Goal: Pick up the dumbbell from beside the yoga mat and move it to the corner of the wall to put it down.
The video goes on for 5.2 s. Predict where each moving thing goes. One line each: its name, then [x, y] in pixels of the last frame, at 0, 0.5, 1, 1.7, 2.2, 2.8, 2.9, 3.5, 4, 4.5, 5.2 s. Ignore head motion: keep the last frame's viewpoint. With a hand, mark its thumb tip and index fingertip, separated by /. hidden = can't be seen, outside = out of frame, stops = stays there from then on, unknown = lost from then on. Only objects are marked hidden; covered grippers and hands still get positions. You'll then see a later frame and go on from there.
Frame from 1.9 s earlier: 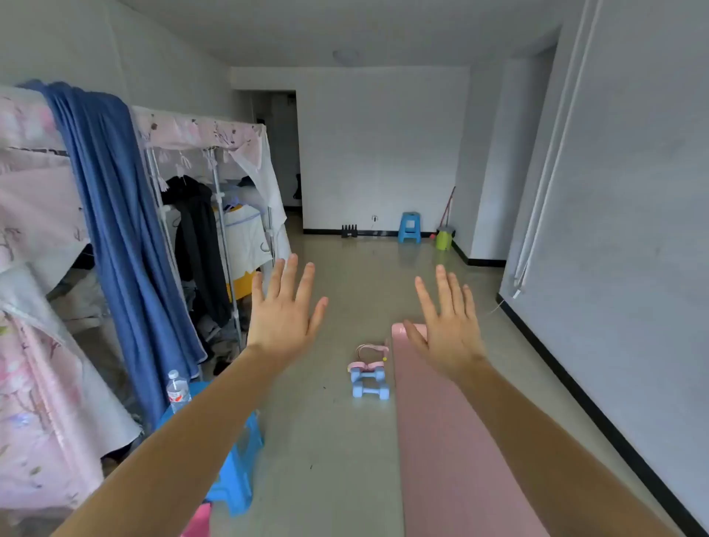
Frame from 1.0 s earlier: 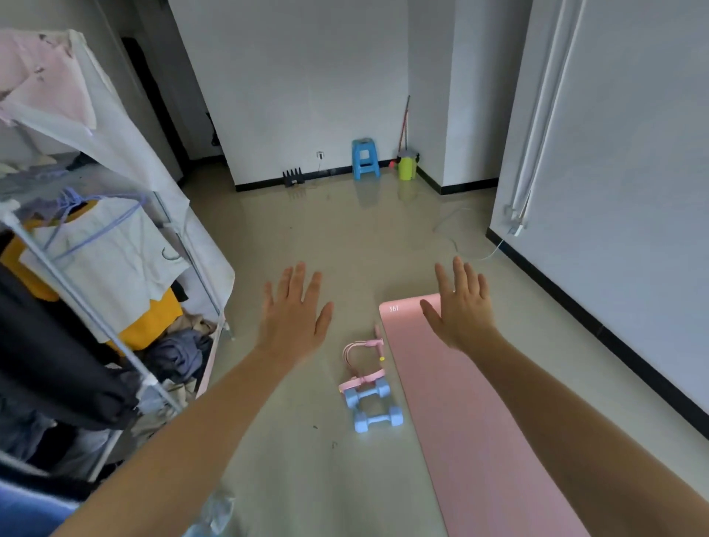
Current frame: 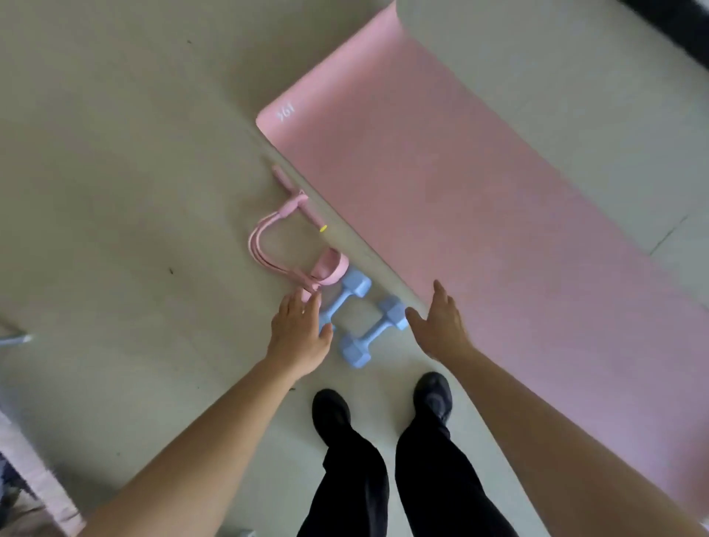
light blue dumbbell: [338, 302] [339, 297] [345, 352] hidden hidden hidden hidden hidden hidden hidden outside
light blue dumbbell: [376, 331] [377, 329] [416, 357] hidden hidden hidden hidden hidden hidden hidden outside
left hand: [329, 324]/[315, 291] [350, 303]/[335, 293] [354, 345]/[348, 354] unknown
right hand: [409, 309]/[439, 282] [378, 320]/[379, 322] [405, 336]/[407, 344] unknown

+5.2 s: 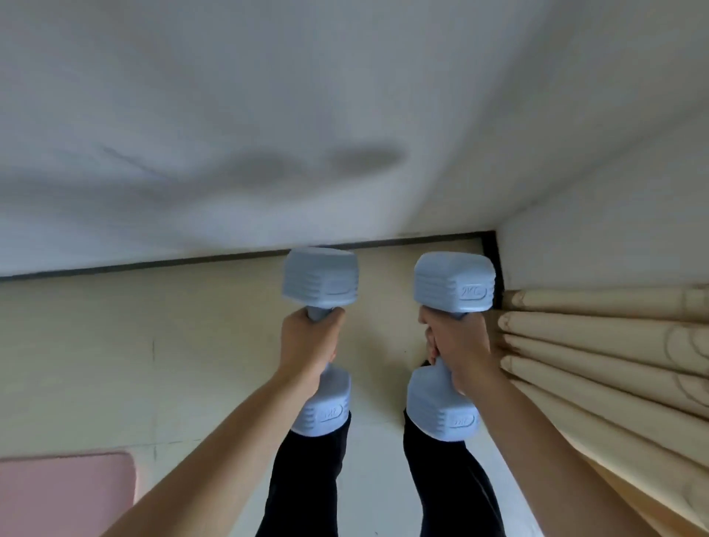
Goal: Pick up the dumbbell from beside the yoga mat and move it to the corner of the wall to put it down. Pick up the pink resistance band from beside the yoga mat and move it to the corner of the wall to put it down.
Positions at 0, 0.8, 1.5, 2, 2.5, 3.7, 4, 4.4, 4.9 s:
light blue dumbbell: [321, 341] [356, 285] [364, 280] stops
light blue dumbbell: [449, 345] [398, 285] [394, 277] stops
left hand: [335, 319]/[323, 331] [361, 288]/[357, 282] [358, 264]/[353, 254] [368, 223]/[337, 187] unknown
right hand: [422, 319]/[426, 323] [388, 285]/[389, 281] [396, 258]/[396, 250] [442, 215]/[481, 178] unknown

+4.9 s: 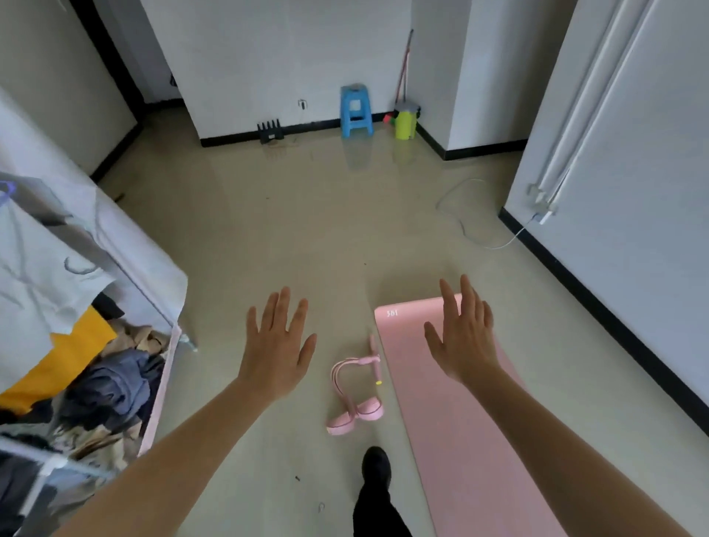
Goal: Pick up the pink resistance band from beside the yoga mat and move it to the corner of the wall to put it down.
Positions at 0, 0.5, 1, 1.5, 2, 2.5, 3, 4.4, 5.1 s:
pink pedal resistance band: [357, 390] [357, 390] [357, 390] [352, 387] [360, 378] [433, 275] [459, 284] hidden hidden
left hand: [310, 336]/[298, 309] [352, 237]/[352, 222] [376, 286]/[387, 279] [359, 369]/[375, 358] [362, 350]/[376, 350] [433, 228]/[447, 224] [480, 231]/[509, 205] unknown
right hand: [429, 326]/[447, 286] [418, 264]/[436, 245] [394, 324]/[416, 321] [350, 396]/[376, 397] [364, 399]/[386, 386] [440, 316]/[483, 290] [460, 333]/[546, 311] unknown

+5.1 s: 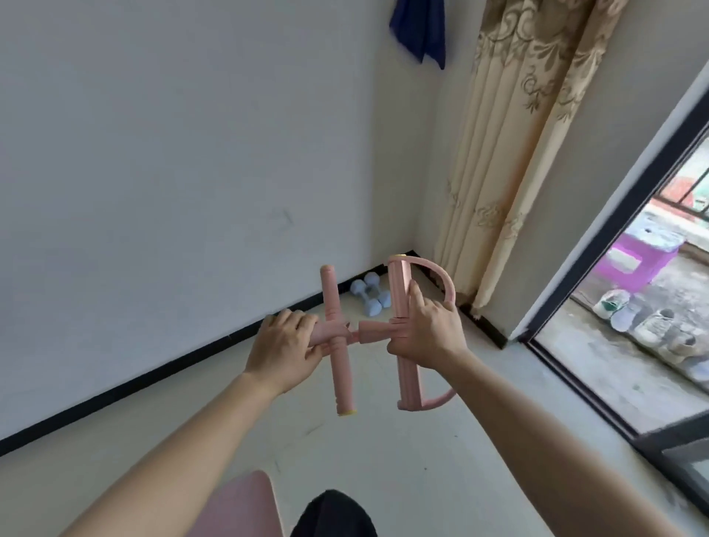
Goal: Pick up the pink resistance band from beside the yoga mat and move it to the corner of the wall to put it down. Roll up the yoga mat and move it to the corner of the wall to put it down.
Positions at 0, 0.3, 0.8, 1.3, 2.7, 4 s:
pink pedal resistance band: [369, 332] [347, 257] [345, 229] [340, 273] [342, 316] [342, 316]
left hand: [315, 351]/[310, 332] [310, 277]/[307, 264] [317, 237]/[318, 230] [322, 276]/[322, 271] [312, 219]/[300, 214] unknown
right hand: [395, 342]/[415, 278] [367, 258]/[374, 217] [362, 226]/[364, 203] [352, 272]/[352, 255] [326, 216]/[330, 201] [69, 466]/outside

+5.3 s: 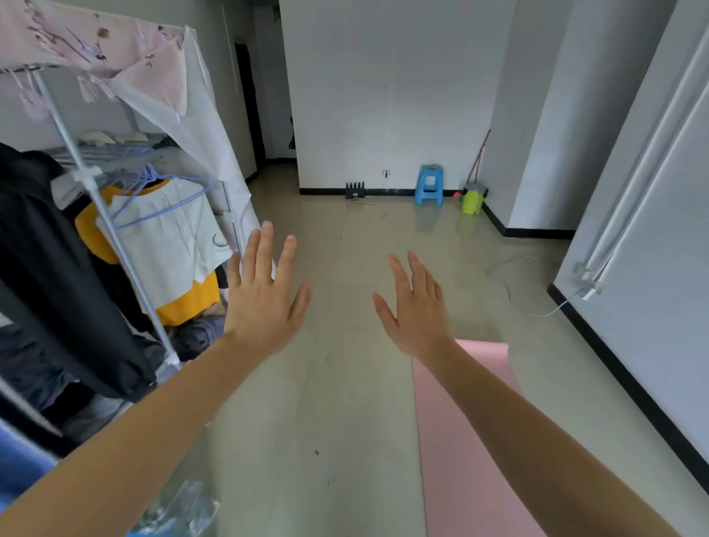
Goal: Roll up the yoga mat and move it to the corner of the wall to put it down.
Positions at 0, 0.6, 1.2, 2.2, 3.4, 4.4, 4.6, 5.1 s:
pink yoga mat: [471, 454] [471, 454] [471, 454] [471, 454] [466, 363] [464, 380] stops
left hand: [305, 284]/[287, 243] [411, 192]/[407, 175] [454, 165]/[455, 155] [520, 222]/[540, 219] [454, 332]/[459, 343] [457, 357]/[463, 369] [457, 363]/[463, 374] [462, 369]/[467, 371]
right hand: [379, 296]/[396, 259] [462, 210]/[480, 196] [494, 186]/[511, 176] [500, 239]/[514, 242] [441, 330]/[442, 342] [445, 355]/[442, 367] [446, 354]/[450, 369] [444, 357]/[446, 374]

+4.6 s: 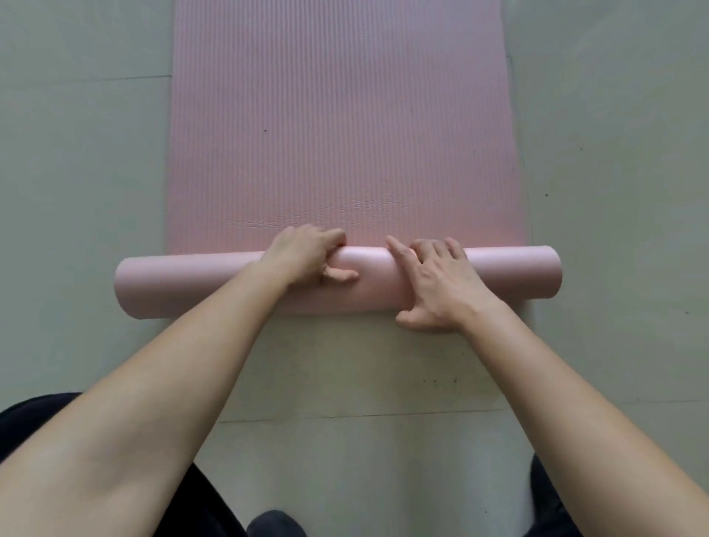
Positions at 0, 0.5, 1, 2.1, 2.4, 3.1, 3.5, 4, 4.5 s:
pink yoga mat: [343, 183] [349, 185] [342, 178] [348, 174] [355, 195] [354, 208] [350, 183] [349, 198] [348, 193]
left hand: [356, 276]/[337, 246] [350, 222]/[325, 242] [348, 224]/[327, 231] [360, 237]/[324, 242] [351, 231]/[337, 223] [345, 234]/[323, 247] [345, 220]/[318, 222] [338, 205]/[320, 222] [358, 197]/[321, 220]
right hand: [398, 313]/[394, 233] [407, 294]/[405, 228] [404, 249]/[419, 212] [394, 300]/[405, 219] [415, 292]/[409, 219] [415, 307]/[398, 231] [395, 246]/[412, 199] [394, 281]/[395, 201] [401, 303]/[413, 206]

